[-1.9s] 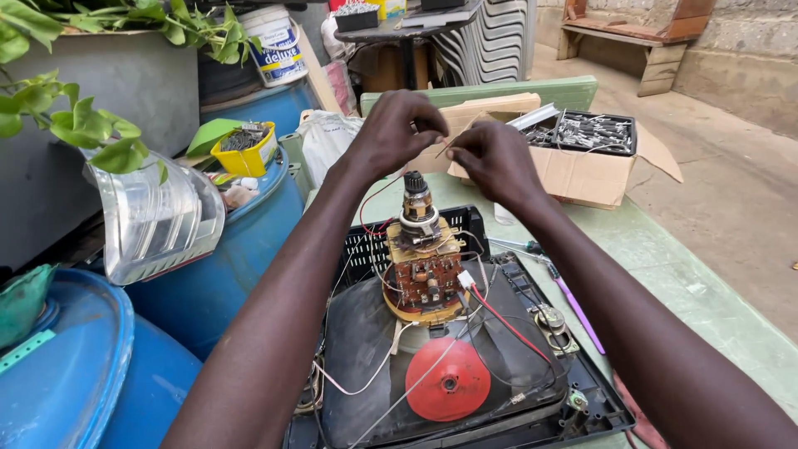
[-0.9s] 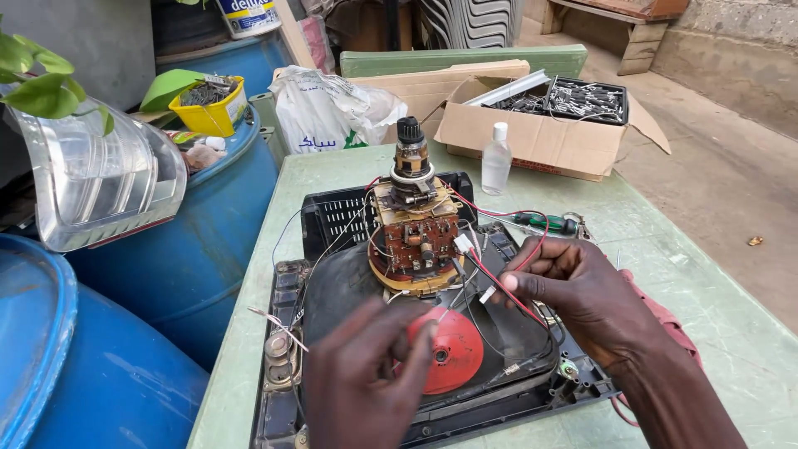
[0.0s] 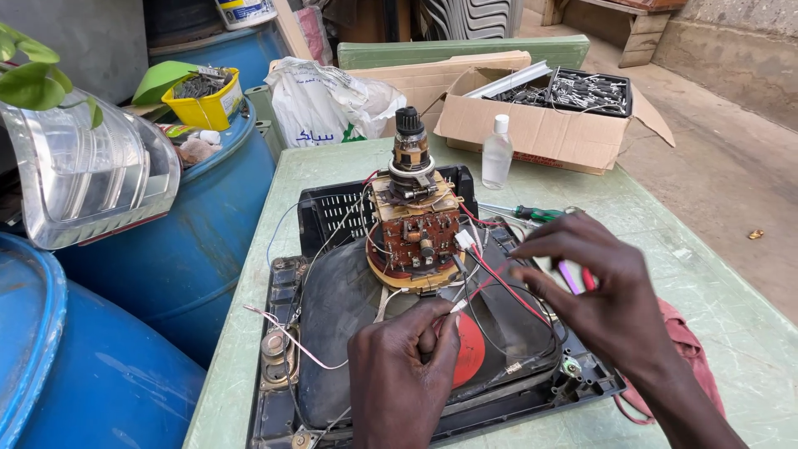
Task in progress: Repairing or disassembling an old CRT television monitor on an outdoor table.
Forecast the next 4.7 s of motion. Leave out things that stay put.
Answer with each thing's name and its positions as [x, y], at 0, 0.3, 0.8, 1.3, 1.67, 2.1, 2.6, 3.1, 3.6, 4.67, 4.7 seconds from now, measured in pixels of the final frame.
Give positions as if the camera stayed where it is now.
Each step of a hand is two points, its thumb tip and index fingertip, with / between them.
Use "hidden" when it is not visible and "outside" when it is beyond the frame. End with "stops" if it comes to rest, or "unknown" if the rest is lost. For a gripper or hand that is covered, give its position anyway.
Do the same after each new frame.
thin red wire with white connector: [476, 292] [492, 294] [488, 279] [485, 271] [484, 270] [482, 272] [481, 273] [478, 271] [477, 273] [483, 276] [483, 275]
left hand: [450, 322]/[449, 301] [459, 316]/[461, 302] [445, 328]/[434, 284] [392, 333]/[392, 305] [400, 328]/[384, 280] [396, 319]/[382, 277] [394, 314]/[385, 278] [394, 312]/[386, 279] [396, 312]/[387, 278] [398, 305]/[390, 289] [398, 305]/[390, 290]
right hand: [513, 278]/[513, 258] [502, 307]/[491, 283] [495, 293]/[492, 281] [483, 283]/[510, 285] [480, 277]/[496, 282] [476, 275]/[484, 277] [473, 274]/[477, 270] [469, 280]/[485, 279] [468, 278]/[486, 275] [472, 284]/[480, 278] [472, 284]/[481, 277]

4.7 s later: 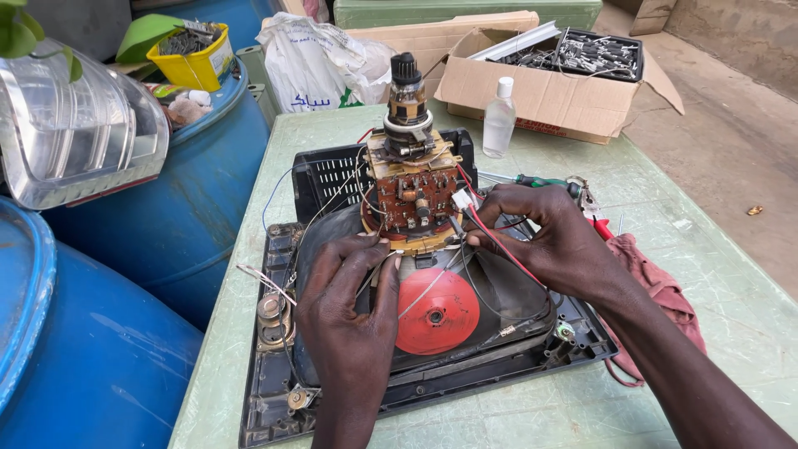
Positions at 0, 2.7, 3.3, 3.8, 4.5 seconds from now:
CRT television tube in black plastic frame: [415, 259] [414, 260] [381, 264] [382, 280] [397, 276]
left hand: [392, 265]/[384, 248] [253, 215]/[263, 212] [214, 282]/[220, 276] [203, 368]/[210, 350] [237, 392]/[245, 380]
right hand: [469, 245]/[479, 238] [580, 188]/[573, 186] [509, 342]/[506, 302] [524, 310]/[503, 273] [501, 289]/[493, 245]

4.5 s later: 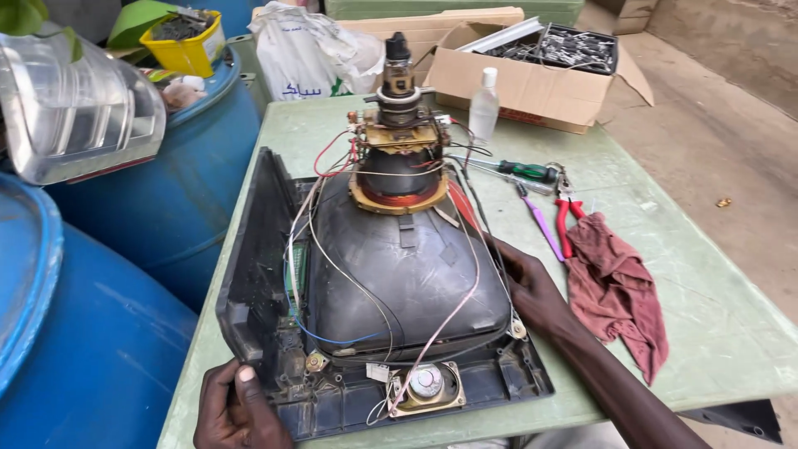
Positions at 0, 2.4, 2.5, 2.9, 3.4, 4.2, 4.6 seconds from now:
CRT television tube in black plastic frame: [393, 262] [392, 247] stops
purple toothbrush: [541, 222] [381, 388] [383, 391] [394, 404] [353, 411] [567, 325] [537, 297]
left hand: [243, 369]/[250, 359] [278, 376]/[278, 368] [289, 382]/[288, 373] [314, 395]/[312, 388] [312, 396]/[312, 389] [333, 406]/[294, 370] [371, 440]/[290, 368]
right hand: [490, 275]/[482, 235] [405, 430]/[395, 435] unknown

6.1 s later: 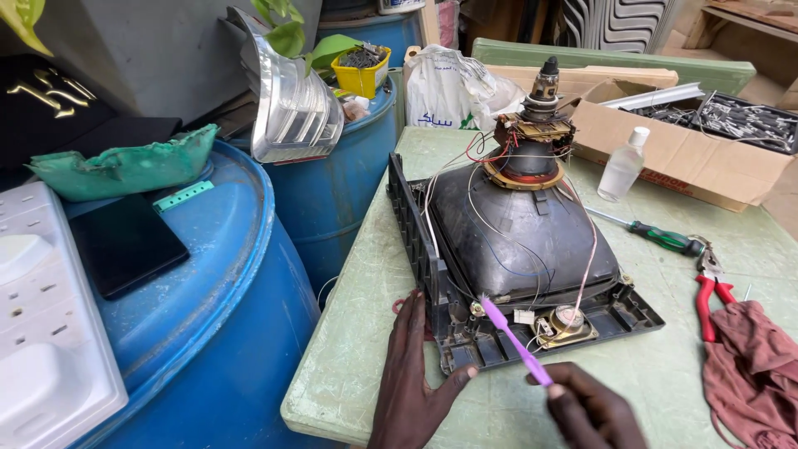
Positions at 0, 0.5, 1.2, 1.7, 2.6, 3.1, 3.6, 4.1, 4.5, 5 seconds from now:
purple toothbrush: [521, 349] [464, 353] [491, 341] [478, 321] [483, 329] [467, 321] [485, 288] [433, 244] [569, 234] outside
left hand: [475, 368]/[413, 294] [441, 320]/[436, 303] [441, 314]/[440, 306] [441, 315]/[442, 306] [439, 313]/[439, 302] [437, 312]/[437, 304] [437, 315]/[436, 310] [433, 319]/[432, 311] [434, 319]/[432, 308] [419, 326]/[413, 313]
right hand: [555, 386]/[541, 376] [477, 378]/[469, 401] [517, 370]/[504, 397] [490, 363]/[481, 325] [505, 375]/[492, 335] [485, 356]/[478, 321] [510, 330]/[503, 291] [466, 275]/[452, 244] [595, 277]/[597, 251] [782, 303]/[795, 312]

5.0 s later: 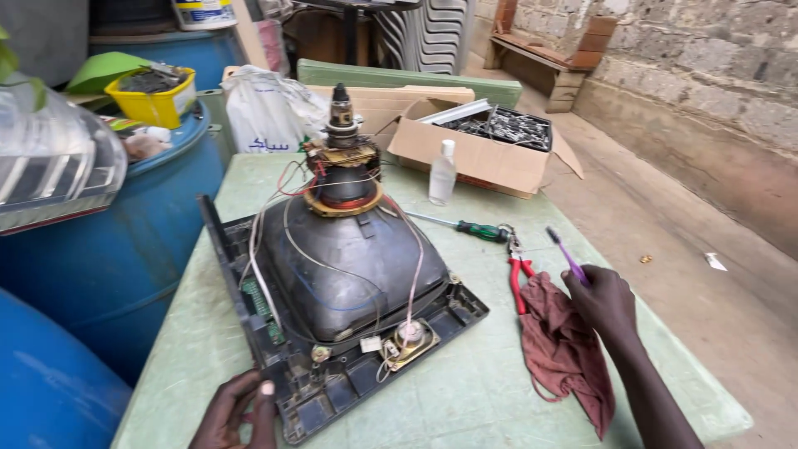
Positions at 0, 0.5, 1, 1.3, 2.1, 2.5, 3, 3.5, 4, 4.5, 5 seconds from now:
purple toothbrush: [572, 263] [483, 252] [479, 284] stops
dusty pink cloth rag: [564, 347] [564, 347] [564, 347] [564, 347] [572, 340] [706, 151] [562, 272] [555, 333] [482, 423] [479, 419] outside
small red-handled screwdriver: hidden hidden hidden hidden hidden [716, 292] [635, 321] [622, 392] [542, 387] hidden hidden
left hand: [268, 388]/[259, 375] [260, 387]/[254, 377] [256, 387]/[250, 379] [252, 390]/[246, 382] [257, 394]/[241, 383] [252, 389]/[241, 378] [278, 396]/[262, 376] [302, 431]/[289, 407] [446, 427]/[438, 417] [411, 436]/[407, 416] outside/[377, 424]
right hand: [563, 275]/[572, 279] [486, 255]/[485, 253] [539, 260]/[549, 268] [538, 259]/[547, 267] [569, 289]/[574, 299] [737, 172]/[710, 190] [584, 241]/[580, 242] [571, 306]/[558, 309] [523, 344]/[496, 391] [411, 411]/[416, 437] [390, 406]/[383, 402]

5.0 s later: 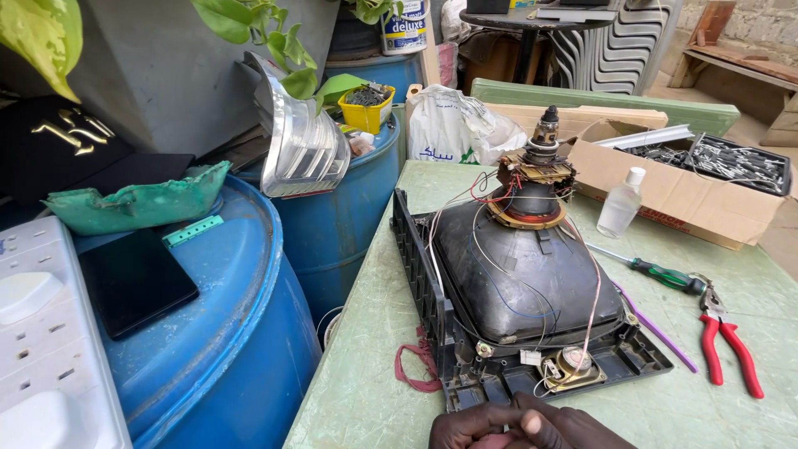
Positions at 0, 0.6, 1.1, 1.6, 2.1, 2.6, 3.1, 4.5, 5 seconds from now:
dusty pink cloth rag: [499, 442] [466, 411] [432, 409] [435, 406] [431, 407] [427, 402] [426, 393] [430, 412] [442, 379]
small red-handled screwdriver: hidden [593, 331] [489, 185] [443, 175] [446, 176] [450, 178] [484, 219] [462, 396] [481, 385]
left hand: [516, 434]/[528, 417] [433, 358]/[436, 353] [409, 360]/[414, 349] [412, 364]/[421, 362] [409, 365]/[419, 362] [405, 363]/[416, 359] [409, 365]/[398, 331] [413, 386]/[436, 382] [436, 382]/[428, 333]
right hand: [537, 407]/[522, 406] [560, 331]/[546, 345] [470, 192]/[465, 219] [428, 195]/[438, 219] [426, 205]/[439, 230] [432, 201]/[440, 224] [456, 223]/[454, 230] [481, 442]/[468, 408] [489, 429]/[484, 390]

